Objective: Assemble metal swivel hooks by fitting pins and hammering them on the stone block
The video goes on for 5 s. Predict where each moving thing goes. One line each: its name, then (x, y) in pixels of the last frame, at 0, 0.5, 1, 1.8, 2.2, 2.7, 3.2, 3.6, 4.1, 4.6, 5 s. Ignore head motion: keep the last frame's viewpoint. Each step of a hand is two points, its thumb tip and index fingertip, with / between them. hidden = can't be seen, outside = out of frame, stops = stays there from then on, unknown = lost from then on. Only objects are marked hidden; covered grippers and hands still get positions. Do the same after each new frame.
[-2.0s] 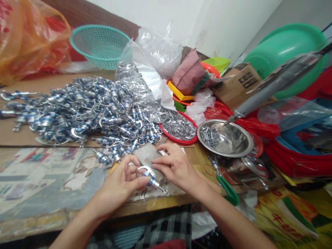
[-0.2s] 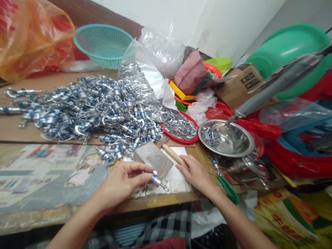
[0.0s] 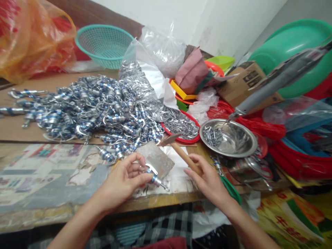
wooden-handled hammer: (187, 159) (194, 182) (186, 164) (191, 170) stops
blue and silver swivel hook: (154, 178) (158, 179) (160, 180) (168, 173) (169, 167) (169, 169) (166, 173) (166, 175) (157, 171) (155, 171) (158, 166)
left hand: (155, 175)/(146, 167) (154, 174)/(140, 164) (152, 176)/(153, 176) (153, 176)/(159, 176) (153, 175)/(152, 158) (154, 177)/(161, 171) (154, 176)/(154, 180) (153, 175)/(155, 181) (154, 177)/(145, 158) stops
right hand: (187, 169)/(185, 158) (199, 194)/(183, 176) (180, 161)/(176, 154) (184, 128)/(181, 128) (163, 169)/(155, 169) (166, 175)/(160, 165) (171, 189)/(159, 186) (168, 184)/(156, 183) (175, 147)/(171, 147) (186, 132)/(181, 131) (155, 166)/(155, 174)

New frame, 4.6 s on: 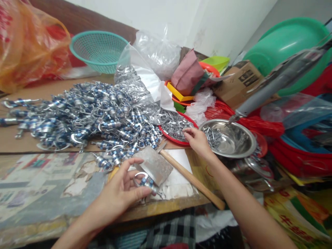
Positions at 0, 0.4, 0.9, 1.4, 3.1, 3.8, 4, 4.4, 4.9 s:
wooden-handled hammer: (189, 176) (189, 176) (189, 176) (180, 167) (198, 184) stops
blue and silver swivel hook: (148, 184) (150, 179) (145, 177) (147, 182) outside stops
blue and silver swivel hook: hidden hidden hidden hidden hidden (151, 170) (148, 174) (151, 178) (147, 182)
left hand: (152, 186)/(143, 163) (154, 181)/(143, 161) (152, 182)/(143, 162) (153, 182)/(143, 163) (82, 174)/(90, 164) (149, 173)/(148, 168) (151, 176)/(151, 166) (148, 176)/(153, 171) (143, 174)/(145, 173)
right hand: (184, 135)/(180, 133) (153, 173)/(154, 181) (155, 179)/(148, 183) (174, 170)/(167, 162) (177, 136)/(176, 131) (175, 133)/(173, 133) (151, 166)/(149, 166) (149, 173)/(149, 175) (159, 201)/(150, 197)

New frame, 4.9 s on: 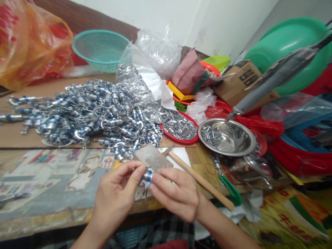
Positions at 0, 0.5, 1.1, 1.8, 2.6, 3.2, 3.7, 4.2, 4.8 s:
wooden-handled hammer: (196, 176) (196, 176) (196, 176) (196, 176) (196, 176) (196, 176) (196, 176) (190, 171) (189, 175)
left hand: (144, 169)/(146, 169) (146, 172)/(148, 174) (152, 171)/(142, 152) (150, 174)/(139, 157) (149, 178)/(140, 159) (149, 177)/(141, 160) (150, 176)/(141, 160) (150, 175)/(142, 160) (151, 174)/(146, 160)
right hand: (159, 195)/(150, 190) (166, 188)/(150, 185) (182, 130)/(177, 128) (162, 159)/(156, 159) (145, 172)/(140, 170) (149, 170)/(145, 170) (164, 156)/(158, 155) (189, 177)/(182, 160) (188, 181)/(182, 163)

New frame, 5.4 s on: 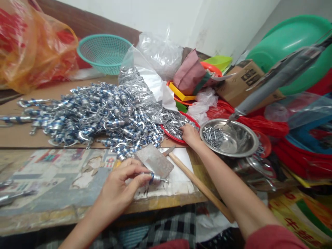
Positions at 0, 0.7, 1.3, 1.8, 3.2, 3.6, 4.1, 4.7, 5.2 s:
wooden-handled hammer: (195, 181) (195, 181) (195, 181) (195, 181) (195, 181) (195, 181) (187, 171) (198, 166) (192, 184)
blue and silver swivel hook: (154, 177) (150, 176) (157, 182) (155, 185) (150, 178) stops
left hand: (148, 174)/(152, 176) (150, 178)/(152, 163) (151, 181)/(156, 183) (152, 180)/(154, 187) (151, 172)/(143, 154) stops
right hand: (183, 132)/(178, 131) (162, 173)/(153, 180) (161, 193)/(161, 182) (167, 188)/(154, 189) (165, 150)/(161, 151) (157, 175)/(147, 176) (181, 171)/(178, 160) (199, 180)/(193, 160) (186, 182)/(172, 164)

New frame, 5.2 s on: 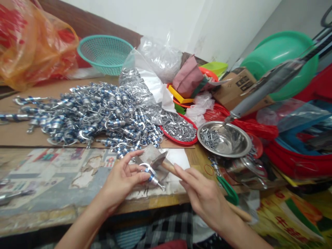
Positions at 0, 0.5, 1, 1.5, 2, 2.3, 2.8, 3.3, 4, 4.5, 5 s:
blue and silver swivel hook: (151, 177) (156, 173) (158, 177) (153, 174) (158, 178) (158, 177) (154, 176) stops
left hand: (152, 172)/(144, 152) (153, 171)/(154, 172) (154, 173)/(157, 174) (155, 177)/(158, 168) (157, 176)/(157, 179) (154, 176)/(156, 181) (157, 176)/(148, 156) (154, 175)/(144, 153) stops
right hand: (186, 180)/(173, 163) (181, 137)/(177, 134) (185, 132)/(181, 132) (165, 173)/(154, 180) (167, 186)/(158, 186) (169, 184)/(155, 184) (166, 155)/(163, 155) (183, 136)/(178, 133) (172, 144)/(168, 142) (154, 164)/(154, 170) (162, 168)/(153, 168)

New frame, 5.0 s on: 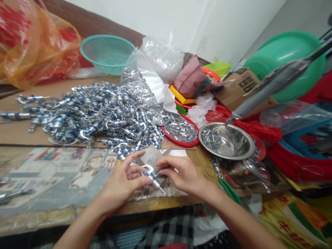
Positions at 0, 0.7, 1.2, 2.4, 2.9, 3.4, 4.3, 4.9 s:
wooden-handled hammer: (167, 153) (187, 175) (196, 170) (193, 174) stops
blue and silver swivel hook: (153, 178) (152, 178) (152, 178) (14, 166) stops
blue and silver swivel hook: hidden hidden hidden hidden hidden (149, 170) (149, 173) (149, 177)
right hand: (163, 170)/(153, 170) (174, 161)/(171, 152) (192, 181)/(186, 161) (181, 139)/(179, 136) (176, 135)/(175, 132) (174, 138)/(171, 136) (152, 187)/(148, 180) (158, 183)/(147, 181)

